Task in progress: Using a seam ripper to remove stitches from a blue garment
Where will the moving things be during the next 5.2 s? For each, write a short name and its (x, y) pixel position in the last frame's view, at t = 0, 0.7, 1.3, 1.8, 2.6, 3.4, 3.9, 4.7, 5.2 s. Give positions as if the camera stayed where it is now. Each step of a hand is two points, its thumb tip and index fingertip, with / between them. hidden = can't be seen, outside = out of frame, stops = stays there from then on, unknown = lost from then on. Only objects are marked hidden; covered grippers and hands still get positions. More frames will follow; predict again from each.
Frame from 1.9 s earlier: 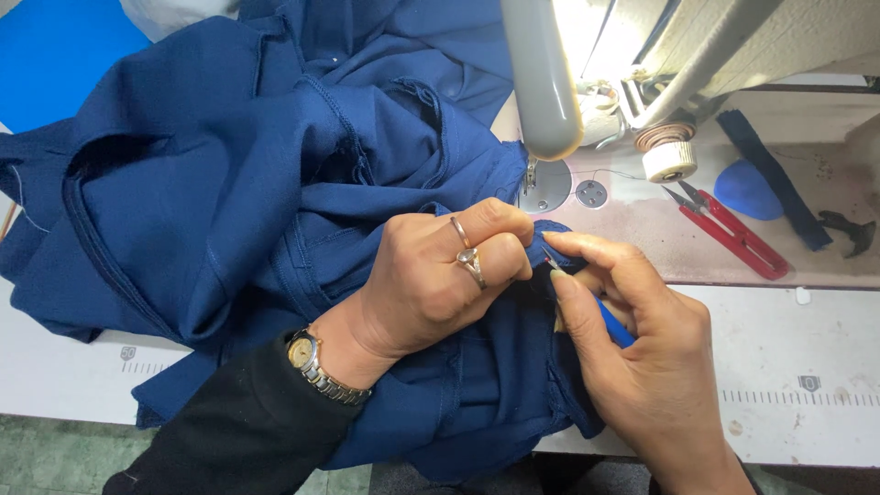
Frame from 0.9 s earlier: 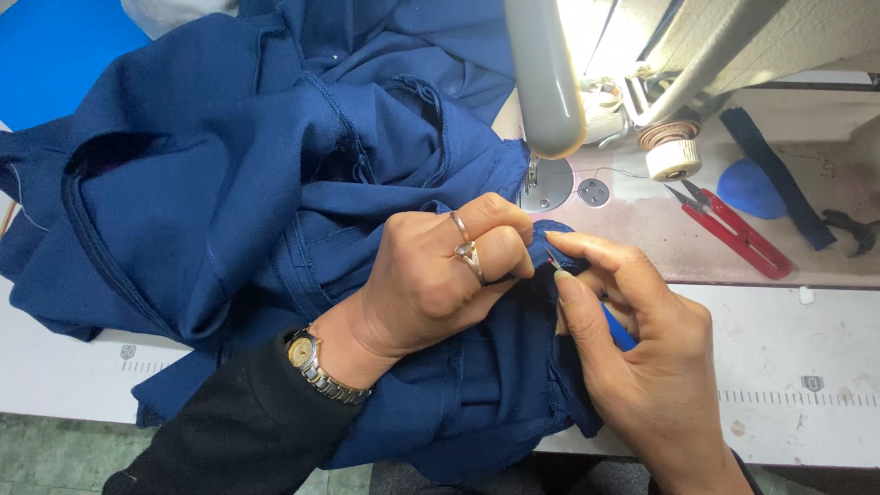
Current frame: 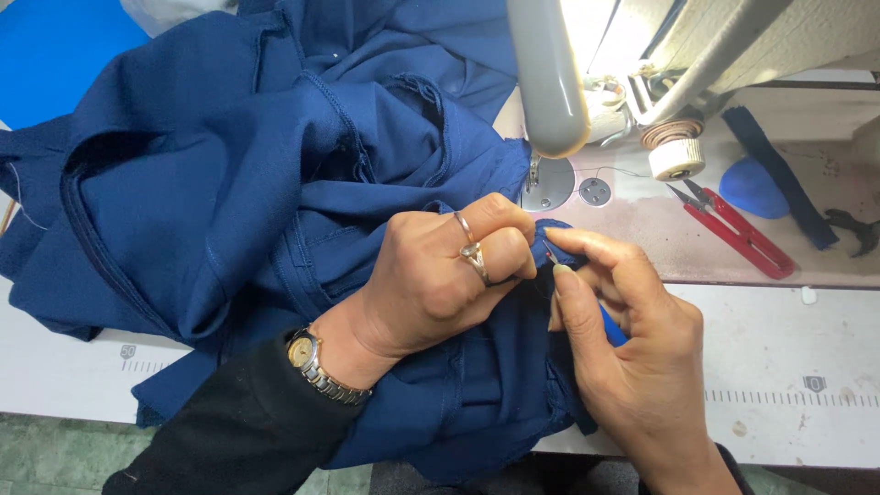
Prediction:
blue-handled seam ripper: (602, 315) (559, 247) (593, 305) (637, 290) (665, 299) (629, 327) (601, 315) (608, 275) (643, 261)
left hand: (531, 243)/(513, 260) (537, 259)/(533, 277) (527, 239)/(519, 270) (521, 242)/(513, 263) (529, 256)/(538, 242) (510, 230)/(456, 242) (511, 236)/(462, 250) (515, 235)/(466, 254) (505, 226)/(483, 258)
right hand: (560, 278)/(553, 237) (567, 241)/(563, 285) (522, 300)/(532, 303) (572, 273)/(591, 292) (603, 303)/(597, 296) (573, 287)/(549, 248) (551, 283)/(542, 240) (561, 259)/(565, 234) (598, 243)/(608, 253)

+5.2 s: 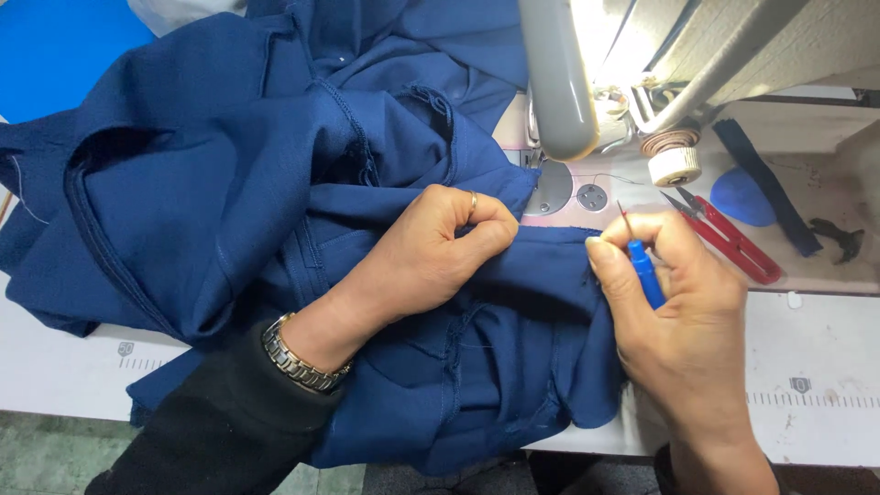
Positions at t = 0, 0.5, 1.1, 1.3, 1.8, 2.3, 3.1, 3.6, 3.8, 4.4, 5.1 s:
blue-handled seam ripper: (641, 263) (634, 284) (626, 310) (622, 310) (617, 308) (602, 303) stops
left hand: (509, 227)/(488, 258) (531, 226)/(538, 242) (528, 232)/(546, 235) (528, 231)/(548, 237) (528, 232)/(546, 235) (526, 234)/(545, 236) (531, 229)/(543, 246) (538, 233)/(542, 239) stops
right hand: (598, 245)/(607, 254) (588, 279)/(551, 287) (576, 266)/(564, 226) (569, 267)/(561, 225) (564, 268)/(557, 226) (559, 269)/(559, 223) (551, 271)/(555, 227) stops

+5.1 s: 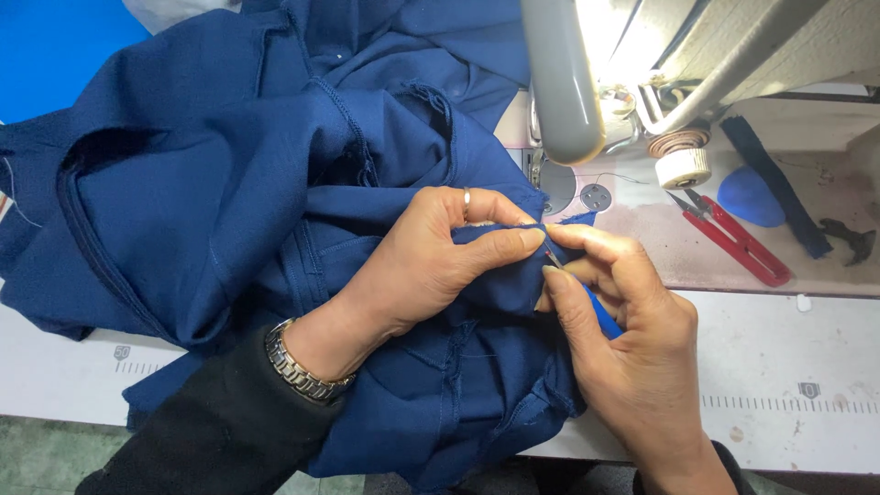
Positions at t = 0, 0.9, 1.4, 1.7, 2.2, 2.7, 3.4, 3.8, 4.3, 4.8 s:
blue-handled seam ripper: (598, 309) (598, 311) (607, 317) (629, 300) (671, 269) (609, 287) (636, 282) (636, 284) (751, 269) (668, 280)
left hand: (540, 238)/(547, 242) (541, 239)/(547, 247) (548, 246)/(553, 254) (554, 260)/(564, 257) (551, 239)/(534, 262) (526, 211)/(488, 256) (550, 247)/(538, 267) (530, 224)/(517, 253) (535, 229)/(526, 253) (527, 264)/(546, 254)
right hand: (548, 278)/(551, 232) (550, 280)/(553, 233) (564, 276)/(561, 229) (594, 252)/(557, 230) (643, 236)/(637, 228) (527, 277)/(557, 234) (570, 253)/(575, 237) (584, 253)/(596, 263) (687, 244)/(695, 254) (607, 273)/(606, 259)

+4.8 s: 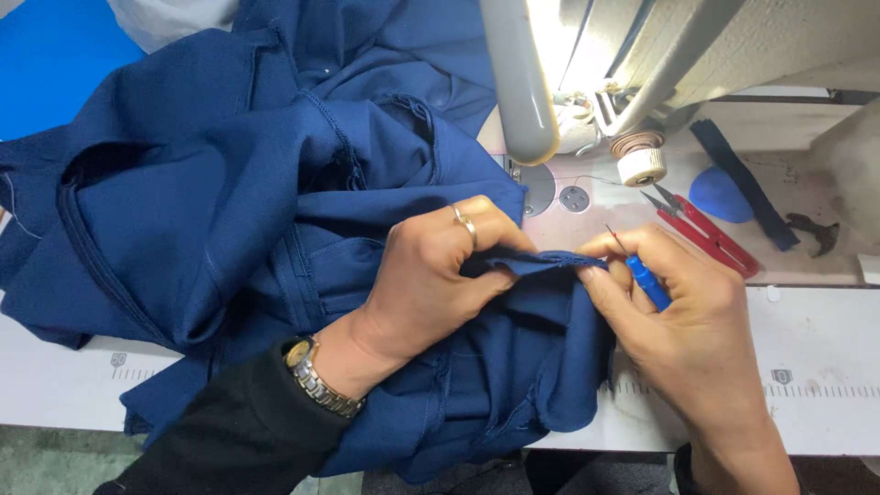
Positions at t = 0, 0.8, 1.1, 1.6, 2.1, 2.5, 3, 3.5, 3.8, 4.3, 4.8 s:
blue-handled seam ripper: (643, 276) (615, 322) (614, 322) (599, 321) (639, 322) (593, 269) (569, 263) (679, 254) (644, 261) (629, 255) (662, 238)
left hand: (511, 265)/(528, 255) (524, 250)/(503, 273) (518, 244)/(500, 272) (520, 250)/(506, 273) (517, 249)/(505, 274) (524, 251)/(505, 276) (528, 254)/(497, 278) (515, 248)/(502, 278) (522, 258)/(503, 289) (512, 255)/(502, 296) (546, 267)/(556, 236)
right hand: (587, 272)/(586, 259) (567, 296)/(567, 258) (566, 297)/(568, 262) (551, 298)/(555, 261) (585, 275)/(581, 246) (545, 264)/(549, 262) (537, 266)/(543, 269) (621, 237)/(630, 248) (594, 248)/(564, 212) (568, 255)/(578, 275) (614, 230)/(626, 252)

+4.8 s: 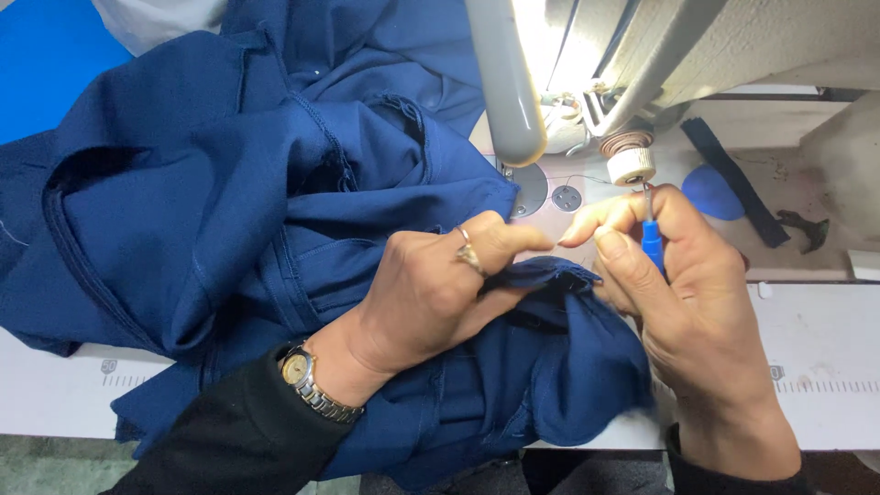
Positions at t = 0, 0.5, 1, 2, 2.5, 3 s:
blue-handled seam ripper: (652, 239) (651, 249) (637, 294) (594, 264) (613, 333) (601, 329)
left hand: (537, 270)/(546, 238) (509, 263)/(507, 287) (499, 247)/(511, 270) (499, 258)/(513, 272) (506, 265)/(525, 268) (506, 270)/(522, 270)
right hand: (604, 232)/(616, 254) (598, 234)/(611, 248) (571, 275)/(579, 300) (604, 280)/(557, 248) (567, 292)/(552, 251) (554, 295)/(548, 249)

